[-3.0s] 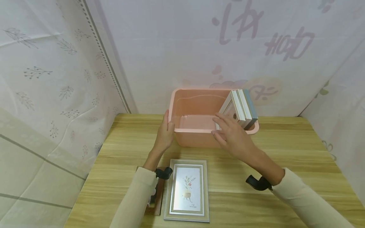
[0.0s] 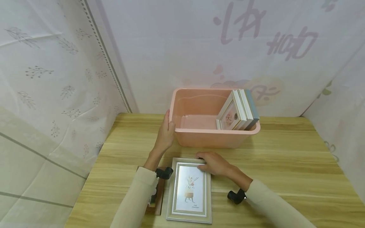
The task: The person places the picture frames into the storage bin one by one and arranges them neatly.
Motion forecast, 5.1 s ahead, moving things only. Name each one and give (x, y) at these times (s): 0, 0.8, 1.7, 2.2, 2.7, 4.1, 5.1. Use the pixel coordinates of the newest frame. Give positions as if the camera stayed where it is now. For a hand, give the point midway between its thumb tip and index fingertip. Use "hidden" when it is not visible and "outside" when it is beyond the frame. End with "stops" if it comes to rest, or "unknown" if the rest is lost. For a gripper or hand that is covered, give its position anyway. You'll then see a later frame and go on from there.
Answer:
champagne picture frame with flower print: (190, 189) (194, 189) (197, 183) (200, 177) (207, 160) (229, 120) (236, 98)
right hand: (192, 165) (194, 164) (194, 159) (196, 157) (208, 140) (240, 97) (248, 77)

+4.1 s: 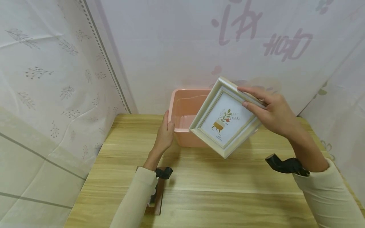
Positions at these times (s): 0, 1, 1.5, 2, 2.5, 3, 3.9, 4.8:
champagne picture frame with flower print: (227, 118) (233, 98) (235, 91) (234, 96) (235, 98) (233, 100) (228, 108) (223, 112)
right hand: (238, 97) (246, 77) (248, 70) (242, 78) (242, 82) (241, 84) (235, 95) (229, 102)

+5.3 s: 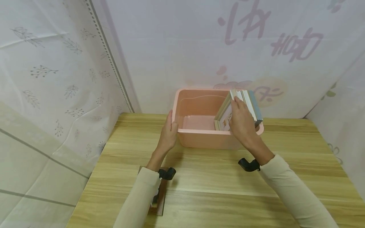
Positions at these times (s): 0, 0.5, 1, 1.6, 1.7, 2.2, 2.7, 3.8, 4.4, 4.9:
left hand: (169, 115) (169, 115) (170, 115) (170, 115) (170, 115) (169, 115) (170, 115) (154, 163) (157, 171) (160, 168)
right hand: (231, 108) (226, 112) (226, 110) (237, 115) (238, 115) (238, 116) (241, 116) stops

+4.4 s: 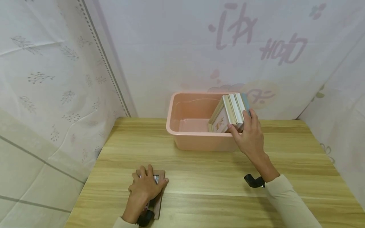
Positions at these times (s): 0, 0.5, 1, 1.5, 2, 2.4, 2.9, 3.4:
brown wooden picture frame: (149, 193) (152, 188) (157, 169) (163, 145) (172, 130) (178, 119) (185, 104) hidden
left hand: (153, 174) (156, 171) (161, 151) (166, 130) (173, 114) (179, 103) (186, 91) unknown

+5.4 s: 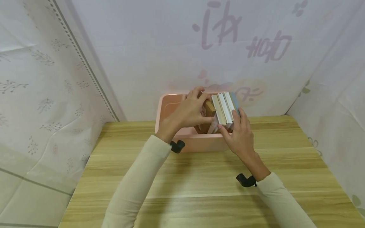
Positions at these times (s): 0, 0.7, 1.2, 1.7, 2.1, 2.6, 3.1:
brown wooden picture frame: (202, 114) (206, 119) (209, 122) (209, 124) (209, 124) (208, 128) hidden
left hand: (209, 110) (208, 120) (212, 120) (212, 119) (210, 126) (205, 129) unknown

